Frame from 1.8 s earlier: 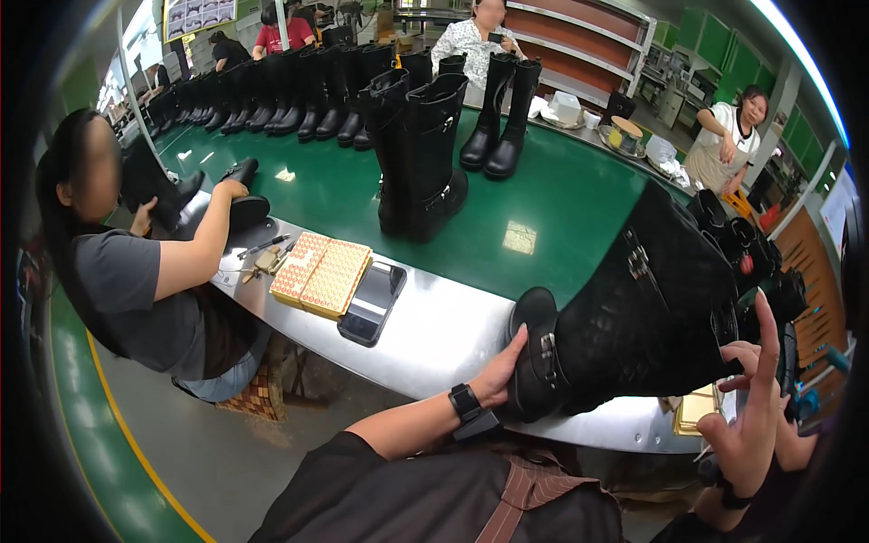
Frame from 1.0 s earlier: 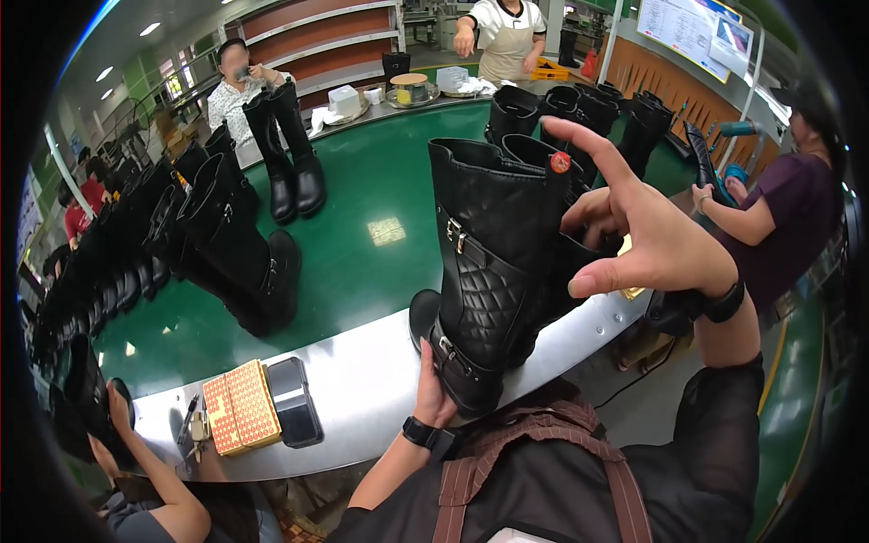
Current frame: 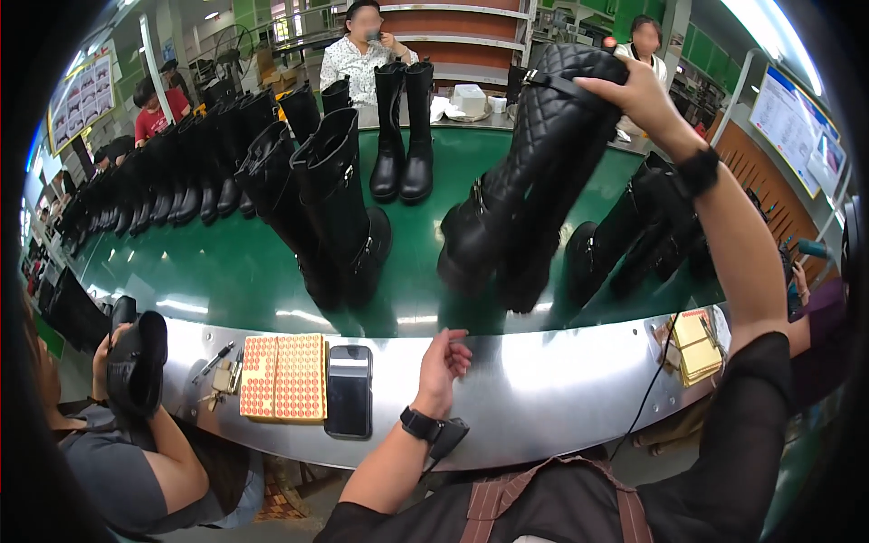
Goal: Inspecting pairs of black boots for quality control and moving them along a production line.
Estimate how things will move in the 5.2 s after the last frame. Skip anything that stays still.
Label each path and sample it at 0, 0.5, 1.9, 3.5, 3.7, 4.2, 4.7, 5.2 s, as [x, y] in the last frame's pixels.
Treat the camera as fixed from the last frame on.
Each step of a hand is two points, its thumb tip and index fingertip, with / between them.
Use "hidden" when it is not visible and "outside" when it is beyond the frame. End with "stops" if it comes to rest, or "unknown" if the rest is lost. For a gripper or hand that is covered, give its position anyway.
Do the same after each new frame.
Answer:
pair of black quilted boots: [530, 176] [553, 143] [729, 155] stops
tall black quilted boot: [611, 231] [611, 231] [611, 231] [683, 303] [692, 320] [603, 320] [573, 308] [533, 319]
tall black quilted boot: [654, 247] [654, 247] [654, 247] [659, 284] [659, 294] [707, 316] [711, 323] [711, 323]
left hand: [441, 334]/[461, 335] [452, 356]/[461, 356] [550, 315]/[553, 314] [710, 375]/[729, 342] [658, 388]/[699, 392] [603, 388]/[602, 364] [570, 367]/[566, 347] [558, 415]/[546, 385]
right hand: [581, 84]/[587, 75] [554, 138]/[564, 114] [621, 401]/[626, 403] [607, 374]/[651, 325] [615, 369]/[642, 335] [675, 359]/[676, 354] [649, 392]/[653, 389] [557, 387]/[558, 388]

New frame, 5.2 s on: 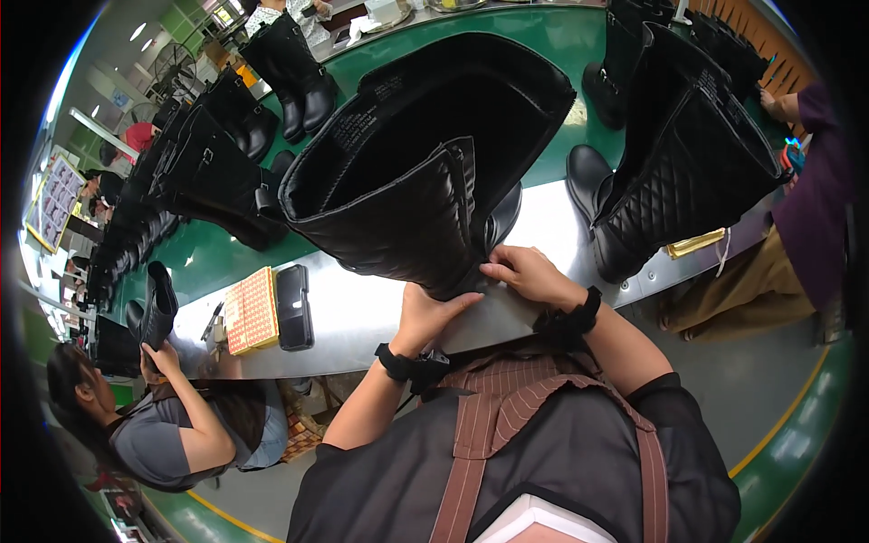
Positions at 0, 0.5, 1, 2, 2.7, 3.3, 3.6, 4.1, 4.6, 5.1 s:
tall black quilted boot: [421, 197] [431, 191] [414, 161] [441, 143] [424, 141] [424, 141] [424, 141] [424, 141] [424, 141] [439, 160]
tall black quilted boot: [665, 170] [665, 170] [665, 170] [665, 170] [672, 151] [635, 178] [634, 181] [664, 170] [619, 165] [524, 158]
left hand: [479, 301]/[463, 267] [478, 291]/[462, 264] [474, 268]/[451, 240] [480, 280]/[439, 237] [581, 256]/[569, 228] [578, 260]/[577, 278] [578, 260]/[571, 284] [671, 133]/[645, 202] [424, 295]/[413, 292] [431, 221]/[433, 222]
right hand: [487, 268]/[496, 269] [497, 244]/[497, 266] [517, 201]/[510, 159] [504, 281]/[487, 227] [603, 252]/[629, 220] [600, 273]/[607, 245] [597, 277]/[604, 247] [595, 270]/[603, 240] [572, 276]/[584, 227] [542, 210]/[541, 214]

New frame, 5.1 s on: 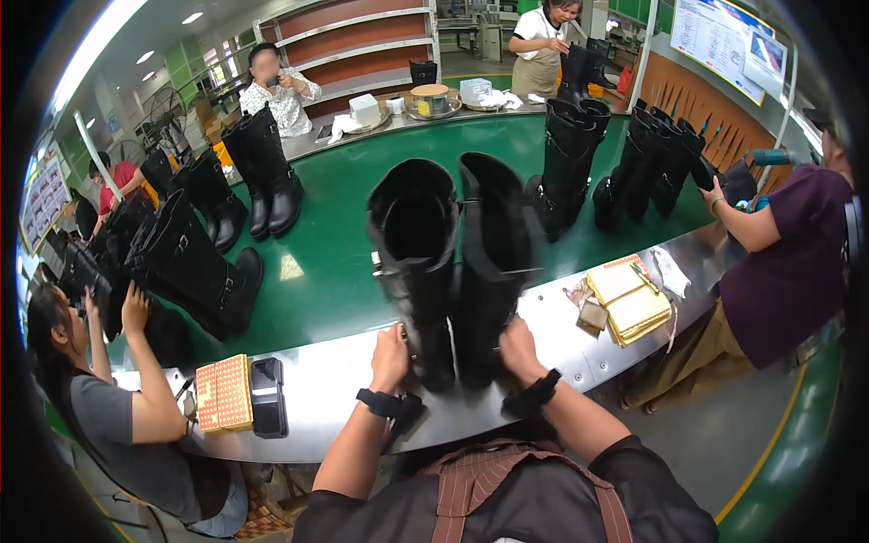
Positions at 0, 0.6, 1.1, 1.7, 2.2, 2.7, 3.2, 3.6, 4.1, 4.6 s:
tall black quilted boot: [418, 278] [479, 357] [383, 237] [372, 234] [379, 257] [381, 257] [367, 229] [378, 230] [388, 242] [390, 239]
tall black quilted boot: [489, 271] [555, 360] [465, 229] [486, 217] [498, 223] [500, 216] [493, 212] [458, 221] [456, 232] [448, 220]
left hand: [403, 327]/[403, 328] [419, 330]/[431, 311] [386, 331]/[426, 317] [361, 342]/[390, 318] [359, 335]/[389, 313] [363, 335]/[388, 313] [363, 345]/[383, 317] [355, 344]/[374, 319] [357, 349]/[379, 326] [353, 351]/[378, 326]
right hand: [504, 319]/[503, 321] [503, 314]/[481, 306] [528, 320]/[491, 320] [538, 324]/[512, 317] [545, 318]/[516, 309] [550, 312]/[522, 303] [539, 322]/[512, 312] [514, 319]/[496, 309] [518, 323]/[492, 318] [512, 326]/[486, 324]

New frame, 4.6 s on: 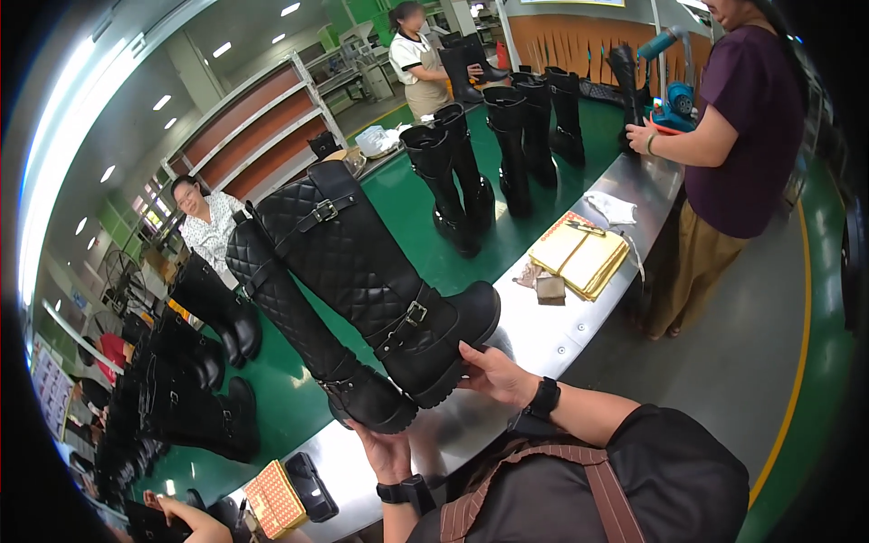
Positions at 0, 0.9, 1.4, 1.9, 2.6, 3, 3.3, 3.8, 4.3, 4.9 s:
tall black quilted boot: [301, 326] [328, 319] [333, 330] [274, 369] [375, 302] [478, 322] [433, 319] [404, 279] [390, 248] [427, 304]
tall black quilted boot: [367, 278] [399, 271] [401, 278] [330, 317] [458, 335] [523, 366] [506, 347] [466, 317] [445, 266] [377, 334]
left hand: [345, 421]/[358, 392] [355, 418]/[370, 388] [350, 414]/[366, 388] [356, 407]/[369, 378] [376, 405]/[390, 381] [369, 391]/[390, 372] [397, 395]/[379, 352] [362, 400]/[331, 362] [395, 417]/[351, 393] [447, 403]/[374, 376]
right hand: [462, 340]/[443, 349] [479, 336]/[459, 335] [477, 328]/[455, 335] [437, 390]/[456, 319] [451, 428]/[420, 395] [428, 360]/[405, 340] [474, 388]/[444, 366] [470, 343]/[461, 313] [420, 327]/[425, 303] [475, 386]/[482, 325]

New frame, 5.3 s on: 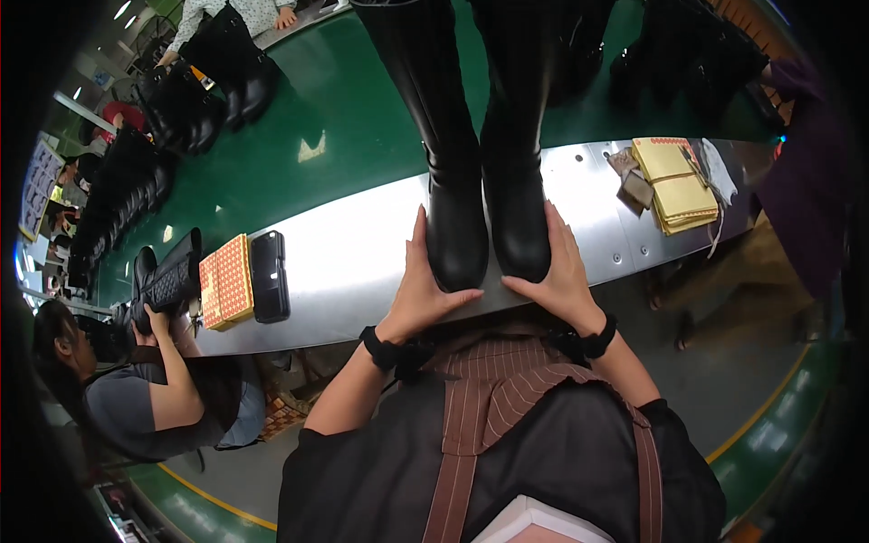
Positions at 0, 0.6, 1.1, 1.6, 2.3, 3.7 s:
tall black quilted boot: [516, 122] [481, 107] [478, 118] [467, 114] [466, 112] [490, 119]
tall black quilted boot: [441, 129] [421, 122] [407, 133] [410, 131] [395, 136] [424, 114]
left hand: [481, 296]/[414, 210] [475, 289]/[402, 213] [465, 298]/[417, 222] [469, 288]/[423, 212] [462, 297]/[413, 216] [495, 195]/[447, 144]
right hand: [510, 281]/[553, 203] [504, 284]/[549, 210] [498, 286]/[542, 219] [496, 279]/[546, 213] [510, 286]/[541, 216] [525, 295]/[549, 222]

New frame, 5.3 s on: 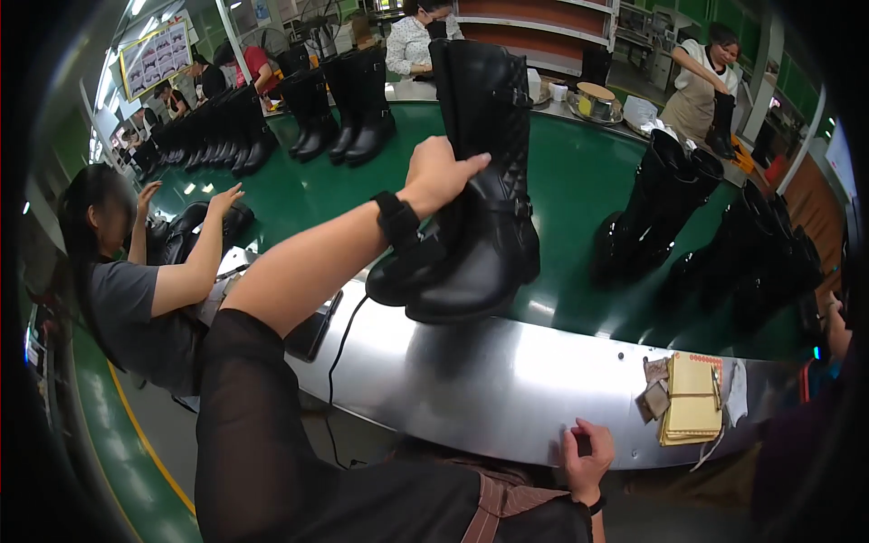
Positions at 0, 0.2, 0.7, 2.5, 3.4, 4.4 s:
tall black quilted boot: [489, 183] [493, 107] [521, 87] [544, 94] [537, 107] [523, 113]
tall black quilted boot: [437, 224] [456, 73] [479, 106] [497, 83] stops
left hand: [494, 165]/[462, 169] [491, 93]/[467, 99] [495, 180]/[495, 158] [521, 126]/[515, 114] [572, 157]/[585, 125] [529, 173]/[545, 169]
right hand: [570, 436]/[583, 424] [570, 444]/[579, 435] [571, 439]/[578, 436] [578, 437]/[594, 437] [581, 430]/[591, 432] [588, 443]/[593, 436]

